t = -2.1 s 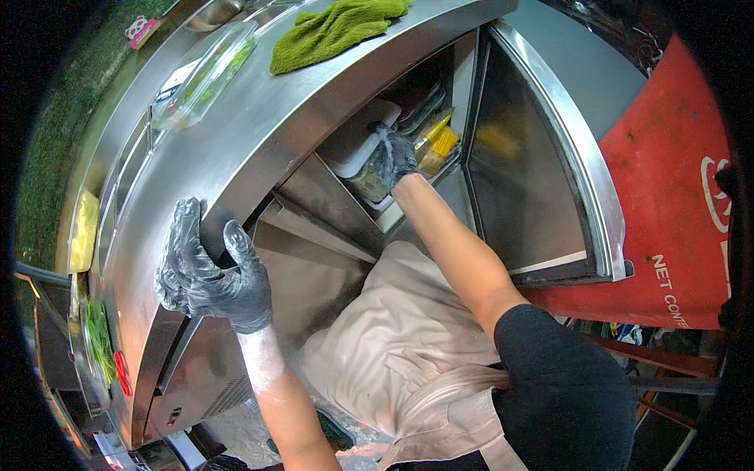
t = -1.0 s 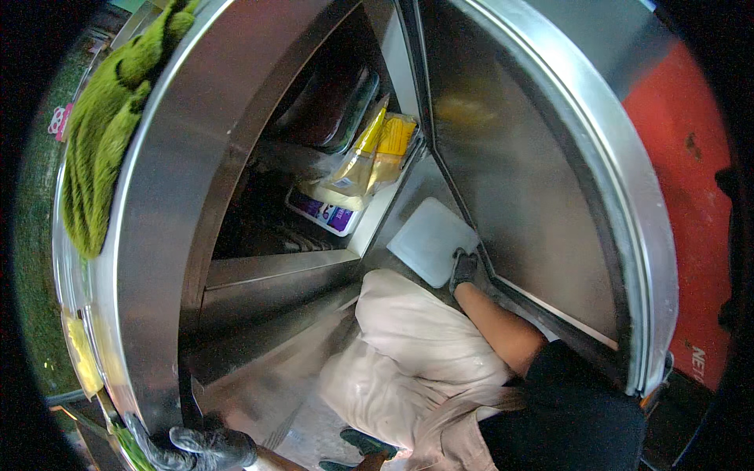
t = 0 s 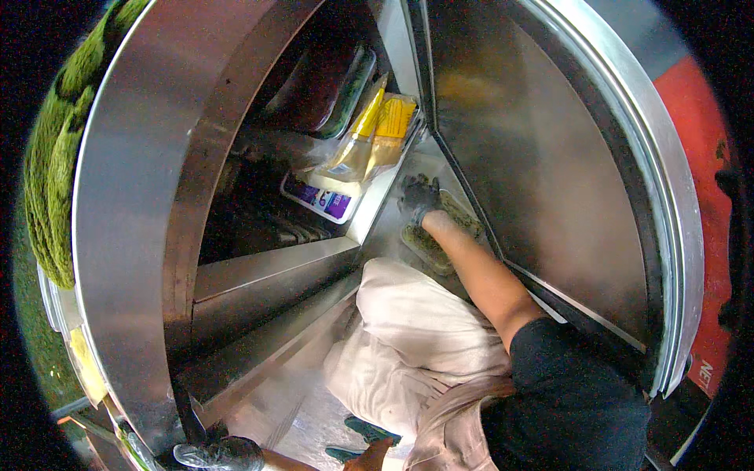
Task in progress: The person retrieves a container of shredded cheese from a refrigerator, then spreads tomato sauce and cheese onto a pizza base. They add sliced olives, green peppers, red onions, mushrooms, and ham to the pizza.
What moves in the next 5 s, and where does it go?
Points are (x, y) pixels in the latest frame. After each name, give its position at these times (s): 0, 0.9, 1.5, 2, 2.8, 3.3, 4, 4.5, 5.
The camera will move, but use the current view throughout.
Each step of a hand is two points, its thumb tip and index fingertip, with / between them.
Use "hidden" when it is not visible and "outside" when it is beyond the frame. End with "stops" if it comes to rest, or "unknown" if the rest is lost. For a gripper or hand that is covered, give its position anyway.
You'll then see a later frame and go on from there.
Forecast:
white square plastic lid: hidden hidden (421, 182) (439, 235) (446, 217) stops
left hand: (179, 444)/(142, 443) (178, 444)/(156, 431) (173, 430)/(159, 427) (167, 414)/(133, 423) (177, 440)/(146, 439) (171, 440)/(164, 436) (170, 434)/(161, 439) (173, 440)/(163, 444) (176, 445)/(166, 450)
right hand: (403, 199)/(404, 183) (429, 154)/(442, 144) (435, 164)/(445, 152) (451, 236)/(452, 210) (346, 234)/(341, 222) (322, 229)/(322, 228) (333, 227)/(333, 225) (338, 223)/(339, 220) (324, 231)/(325, 231)

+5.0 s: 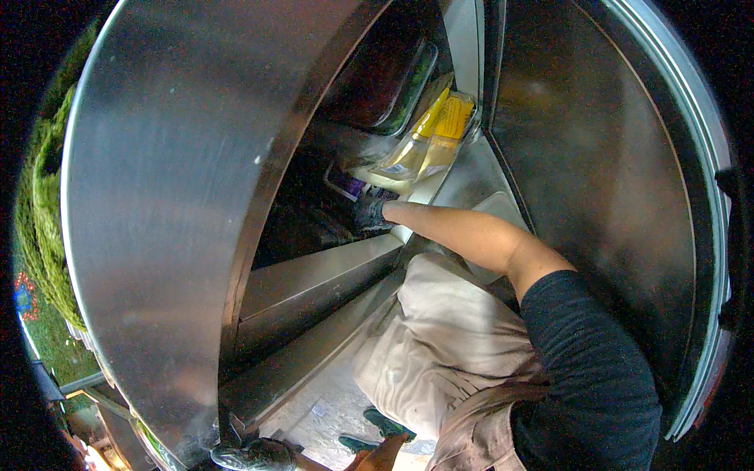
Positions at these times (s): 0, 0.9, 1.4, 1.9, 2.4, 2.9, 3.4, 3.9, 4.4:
stack of metal pans with white food on top: (320, 224) (323, 228) (323, 229) (326, 226) (329, 216) (373, 222) (514, 279) (518, 254) (528, 307)
left hand: (205, 445)/(190, 445) (208, 448)/(192, 451) (208, 450)/(192, 455) (206, 454)/(188, 459) (207, 442)/(185, 446) (243, 441)/(189, 462) (495, 295)/(483, 257) (490, 276)/(498, 252) (503, 275)/(483, 245)
right hand: (365, 222)/(365, 221) (362, 220)/(361, 223) (367, 219)/(367, 218) (366, 216)/(363, 213) (383, 202)/(377, 197) (425, 219)/(425, 212) (488, 248)/(487, 238) (503, 244)/(502, 235) (528, 223)/(521, 209)

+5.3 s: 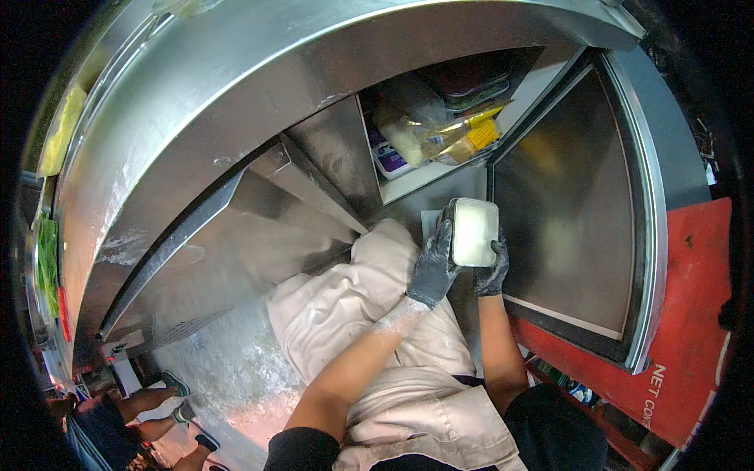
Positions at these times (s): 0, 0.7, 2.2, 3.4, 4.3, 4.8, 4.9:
stack of metal pans with white food on top: (472, 233) (477, 241) (470, 232) (466, 234) (451, 242) stops
left hand: (460, 260)/(449, 223) (458, 263)/(456, 226) (460, 256)/(452, 216) (439, 221)/(439, 212) (429, 233)/(428, 229) (403, 233)/(400, 233) (403, 237)/(399, 228)
right hand: (493, 243)/(491, 223) (500, 259)/(502, 225) (491, 248)/(492, 222) (487, 244)/(493, 224) (486, 243)/(505, 221) (399, 164)/(400, 145) (366, 144)/(369, 131)

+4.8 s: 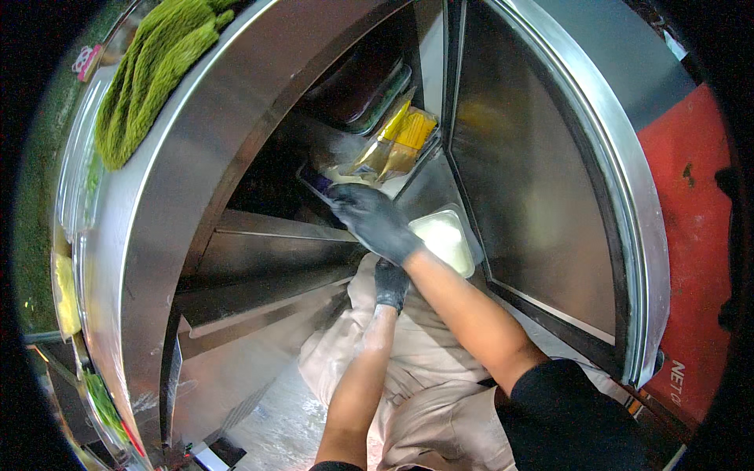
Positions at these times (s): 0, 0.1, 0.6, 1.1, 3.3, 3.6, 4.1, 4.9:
metal pan of yellow chunks: hidden hidden hidden hidden (102, 319) (83, 348) (103, 399) (101, 393)
left hand: (388, 260)/(388, 259) (386, 267)/(381, 259) (182, 394)/(159, 391) (182, 387)/(161, 391) (114, 383)/(111, 369) (116, 372)/(116, 362) (106, 401)/(93, 391) (381, 289)/(376, 261)
right hand: (341, 210)/(336, 190) (313, 198)/(312, 183) (316, 217)/(318, 206) (322, 191)/(324, 176) (115, 344)/(106, 334) (92, 379)/(84, 365) (122, 425)/(108, 416) (463, 260)/(465, 253)

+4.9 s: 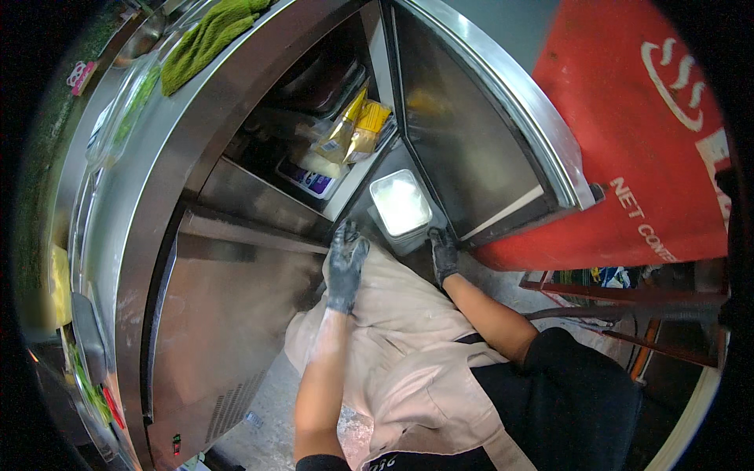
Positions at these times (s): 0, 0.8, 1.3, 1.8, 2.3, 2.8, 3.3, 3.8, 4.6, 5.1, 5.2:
stack of metal pans with white food on top: (402, 206) (407, 220) (408, 219) (404, 214) (352, 184) (330, 177) (301, 169) (287, 165) (272, 189) stops
left hand: (354, 242)/(348, 222) (376, 217)/(390, 213) (374, 210)/(390, 208) (374, 200)/(383, 197) (323, 206)/(330, 199) (292, 266)/(268, 235) (152, 286)/(127, 268) (161, 291)/(123, 280) (151, 297)/(115, 301) (181, 277)/(127, 265) (182, 279)/(129, 270)
right hand: (431, 231)/(432, 226) (424, 219)/(417, 220) (427, 215)/(418, 214) (421, 214)/(417, 211) (375, 201)/(383, 194) (359, 187)/(356, 186) (334, 169)/(327, 166) (312, 164)/(306, 162) (306, 204)/(304, 201) (297, 201)/(295, 201) (297, 201)/(295, 201)

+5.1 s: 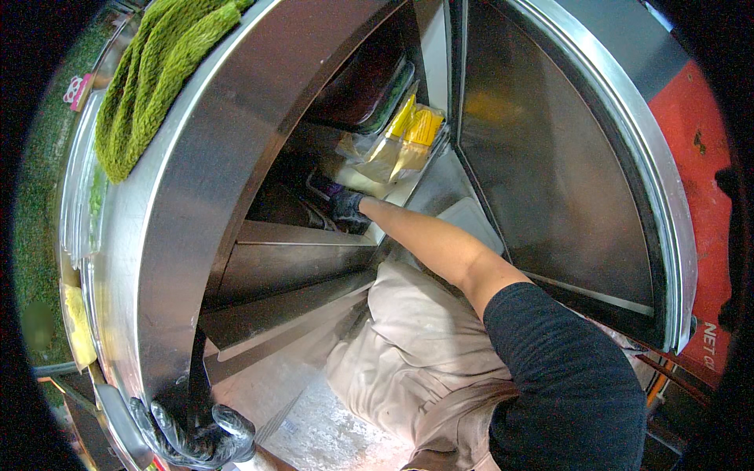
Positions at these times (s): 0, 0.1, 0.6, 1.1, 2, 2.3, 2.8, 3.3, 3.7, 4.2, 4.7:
clear plastic tub of green food: (470, 230) (470, 230) (470, 230) (470, 230) (462, 254) (458, 259) (366, 331) (317, 297) (313, 252) (307, 276) hidden
white square plastic lid: (470, 225) (470, 225) (470, 225) (470, 225) (462, 251) (458, 255) (362, 309) (299, 268) (295, 228) (286, 250) hidden
left hand: (219, 402)/(152, 404) (220, 404)/(156, 402) (205, 407)/(156, 401) (199, 400)/(155, 395) (200, 392)/(153, 384) (207, 380)/(157, 376) (210, 375)/(161, 375) (208, 373)/(159, 376) (206, 376)/(159, 380) (208, 376)/(159, 379) (258, 384)/(205, 366)
right hand: (332, 213)/(329, 213) (331, 213)/(329, 213) (328, 214)/(326, 213) (324, 213)/(323, 212) (469, 254)/(474, 252) (468, 246)/(468, 240) (421, 192)/(412, 176) (348, 162)/(351, 166) (327, 158)/(333, 157) (338, 174)/(350, 167) unknown

